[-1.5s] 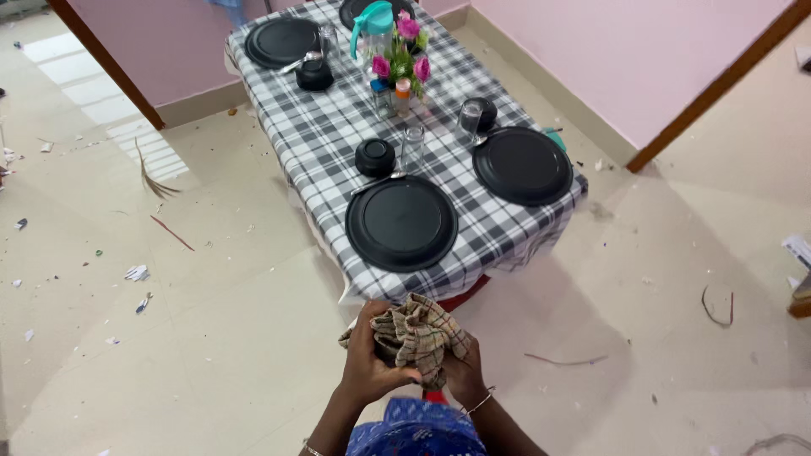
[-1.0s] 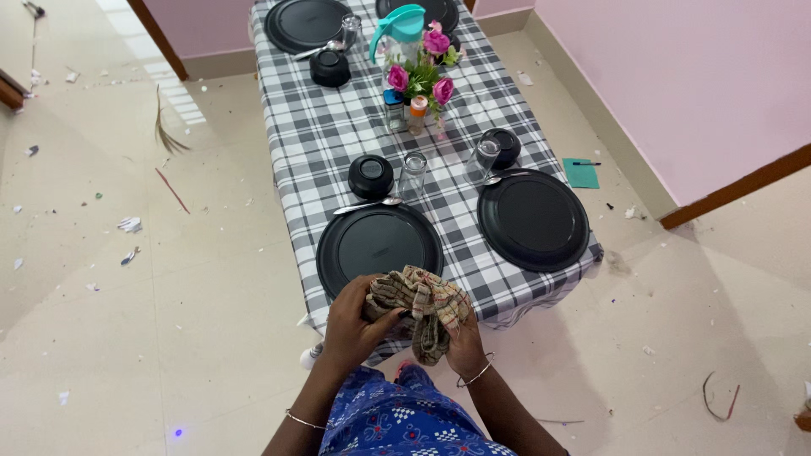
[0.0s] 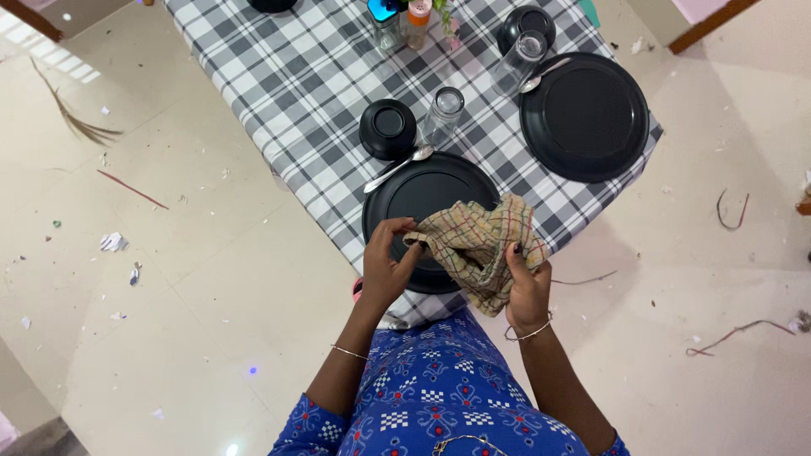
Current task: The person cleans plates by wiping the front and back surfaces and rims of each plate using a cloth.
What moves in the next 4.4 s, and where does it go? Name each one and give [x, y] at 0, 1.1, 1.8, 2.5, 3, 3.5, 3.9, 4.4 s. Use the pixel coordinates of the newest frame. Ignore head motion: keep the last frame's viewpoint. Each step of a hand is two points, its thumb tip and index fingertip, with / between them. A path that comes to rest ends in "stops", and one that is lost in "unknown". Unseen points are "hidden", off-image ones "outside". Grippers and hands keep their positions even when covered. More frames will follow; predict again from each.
beige plaid cloth: [479, 248] [459, 214] [458, 211] [474, 209] [471, 209] [470, 210] [469, 212] [495, 183]
large black plate: [431, 220] [431, 220] [431, 220] [431, 220] [431, 220] [438, 229] [437, 232] [462, 209]
left hand: [418, 243]/[411, 222] [405, 215]/[398, 190] [401, 217]/[395, 195] [413, 196]/[393, 174] [408, 211]/[376, 196] [392, 209]/[363, 207] [383, 201]/[371, 219] [445, 197]/[443, 169]
right hand: [514, 247]/[508, 233] [428, 219]/[426, 199] [434, 213]/[439, 194] [454, 210]/[482, 187] [453, 212]/[481, 188] [455, 215]/[487, 190] [458, 216]/[486, 191] [483, 200]/[511, 179]

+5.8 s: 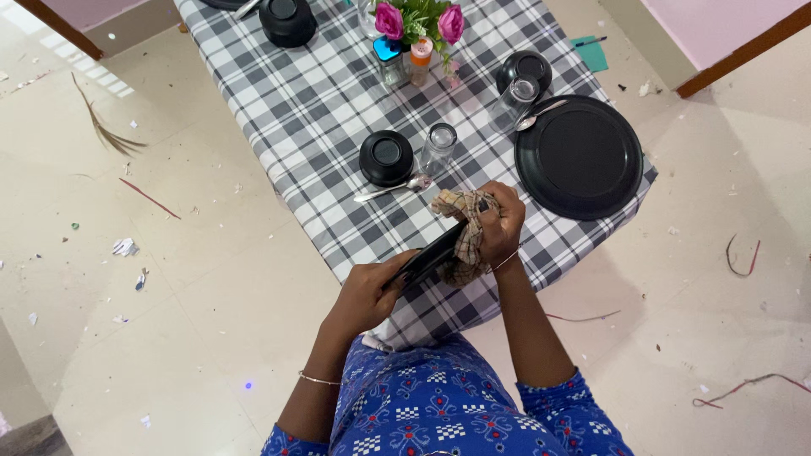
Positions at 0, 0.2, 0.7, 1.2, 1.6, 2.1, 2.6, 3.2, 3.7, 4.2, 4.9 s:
beige plaid cloth: [466, 231] [435, 241] [482, 229] [458, 243] [439, 245] [440, 244] [471, 230] [460, 241] [456, 237] [465, 230] [476, 232]
left hand: [403, 280]/[419, 247] [410, 276]/[421, 254] [400, 293]/[417, 266] [426, 265]/[409, 266] [419, 268]/[400, 275] [421, 263]/[402, 270] [421, 261]/[404, 269] [432, 266]/[415, 271] [422, 262]/[405, 270] [419, 257]/[406, 263] [401, 262]/[393, 262]
right hand: [483, 206]/[472, 206] [445, 228]/[450, 219] [513, 194]/[494, 201] [468, 216]/[467, 212] [448, 232]/[450, 220] [449, 228]/[452, 220] [484, 212]/[484, 212] [458, 248]/[478, 224] [447, 236]/[466, 214] [466, 224]/[478, 205] [478, 231]/[503, 200]

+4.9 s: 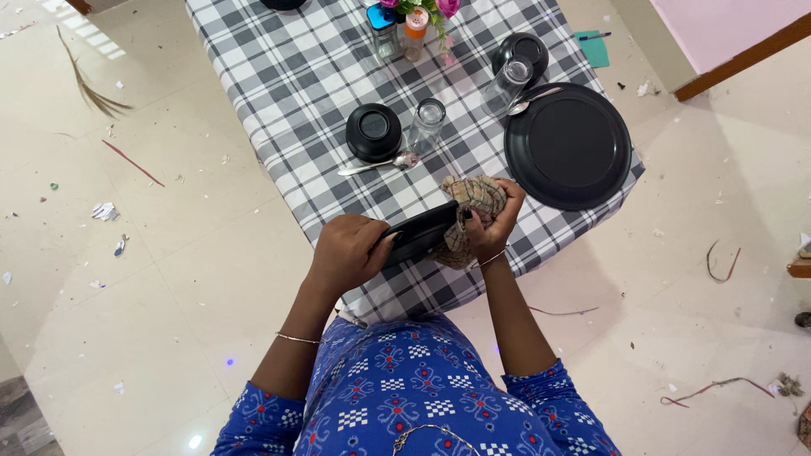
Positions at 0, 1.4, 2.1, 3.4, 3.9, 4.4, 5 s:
beige plaid cloth: [470, 213] [438, 217] [420, 223] [428, 233] stops
large black plate: [419, 232] [400, 245] [391, 251] [401, 249] [400, 250] [404, 250] [407, 247]
left hand: [394, 235]/[386, 235] [383, 246]/[370, 249] [376, 253]/[367, 253] [404, 249]/[375, 259] [406, 249]/[382, 254] [411, 251]/[381, 252] [417, 239]/[392, 237]
right hand: [472, 212]/[498, 183] [421, 236]/[441, 209] [408, 246]/[424, 216] [416, 250]/[433, 223] stops

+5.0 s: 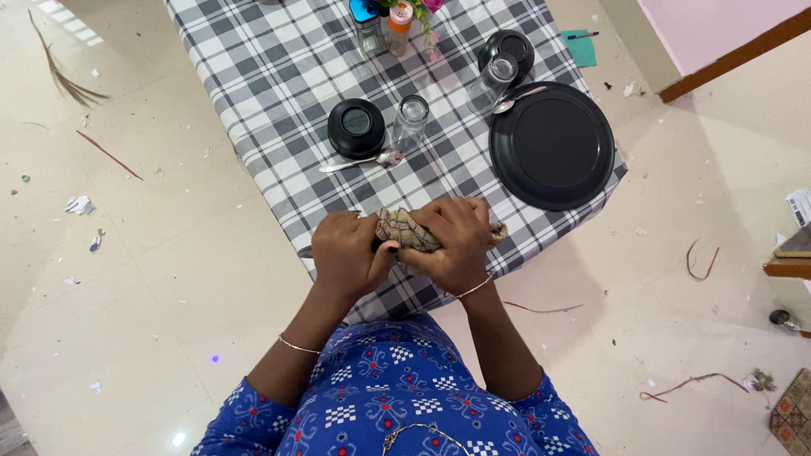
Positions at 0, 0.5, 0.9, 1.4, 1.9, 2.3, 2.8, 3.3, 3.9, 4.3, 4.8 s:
beige plaid cloth: [416, 229] [403, 226] [434, 226] [403, 231] [408, 229] [445, 221] [412, 220] [413, 216] [403, 227] [414, 221] [406, 218]
large black plate: [390, 244] [376, 246] [382, 240] [387, 250] [377, 244] [390, 232] [378, 228] [380, 217] [386, 230] [387, 230] [376, 227]
left hand: [400, 237]/[376, 234] [367, 229]/[352, 241] [357, 226]/[352, 235] [384, 241]/[358, 249] [356, 231]/[345, 248] [365, 236]/[340, 247] [343, 215]/[343, 213] [339, 207]/[345, 214] [331, 220]/[335, 241] [338, 228]/[340, 247] [321, 224]/[324, 243]
right hand: [403, 248]/[415, 222] [386, 247]/[400, 220] [425, 229]/[440, 206] [389, 251]/[402, 220] [396, 245]/[414, 217] [439, 214]/[455, 195] [405, 217]/[430, 181] [407, 205]/[432, 170] [386, 209]/[405, 176] [403, 203]/[422, 168] [390, 200]/[408, 165]

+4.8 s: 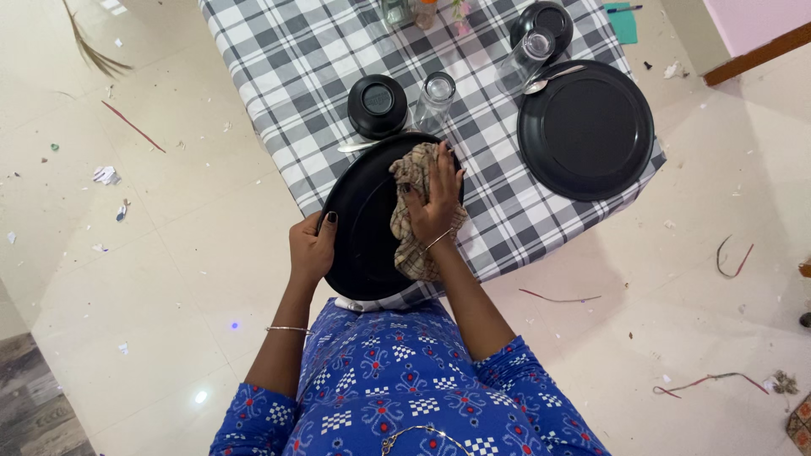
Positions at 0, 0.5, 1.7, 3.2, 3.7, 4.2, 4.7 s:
beige plaid cloth: [422, 209] [391, 246] [416, 215] [428, 225] [446, 225] [417, 276] [450, 262]
large black plate: [390, 217] [388, 212] [386, 214] [396, 213] [381, 204] [367, 228] [358, 184]
left hand: [333, 212]/[336, 230] [329, 202]/[338, 222] [315, 219]/[334, 226] [329, 206]/[336, 228] [300, 187]/[300, 204] [285, 194]/[303, 189] [287, 222]/[280, 168]
right hand: [406, 189]/[426, 152] [361, 248]/[372, 205] [385, 198]/[396, 160] [411, 193]/[435, 157] [465, 202]/[486, 173] [415, 270]/[433, 257] [464, 240]/[467, 222]

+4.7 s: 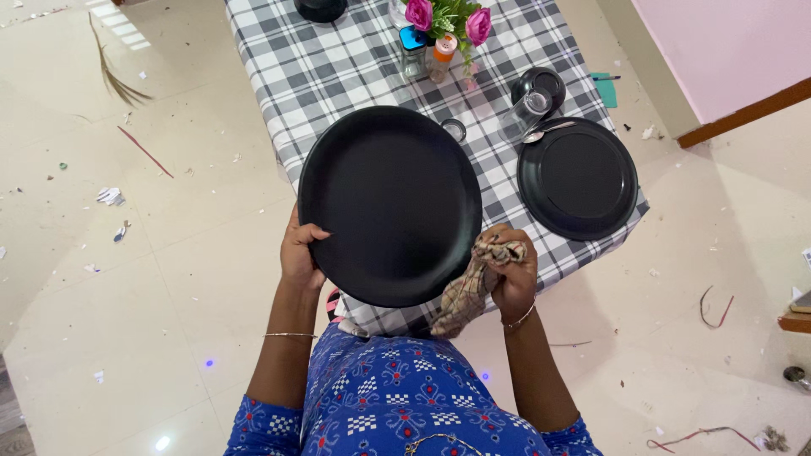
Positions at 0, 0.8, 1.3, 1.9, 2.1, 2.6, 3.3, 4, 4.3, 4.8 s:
beige plaid cloth: [476, 279] [430, 220] [401, 226] [417, 219] [425, 203] [430, 206] [427, 228] [420, 234] [446, 228] [450, 225]
large black plate: [390, 206] [446, 221] [450, 232] [430, 252] [406, 253] [407, 243] [412, 251] [412, 257] [408, 249] [398, 240]
left hand: [323, 236]/[320, 187] [361, 241]/[370, 221] [372, 255]/[380, 233] [371, 267]/[379, 249] [359, 260]/[371, 242] [378, 258]/[386, 250] [385, 253]/[387, 240] [392, 250]/[392, 240] [388, 240]/[395, 227] [366, 233]/[373, 222]
right hand: [489, 259]/[493, 242] [382, 252]/[377, 219] [395, 255]/[381, 232] [397, 234]/[393, 212] [433, 200]/[428, 166] [436, 210]/[445, 187] [439, 233]/[428, 213] [437, 235]/[430, 217] [449, 224]/[455, 207] [457, 209]/[464, 200]

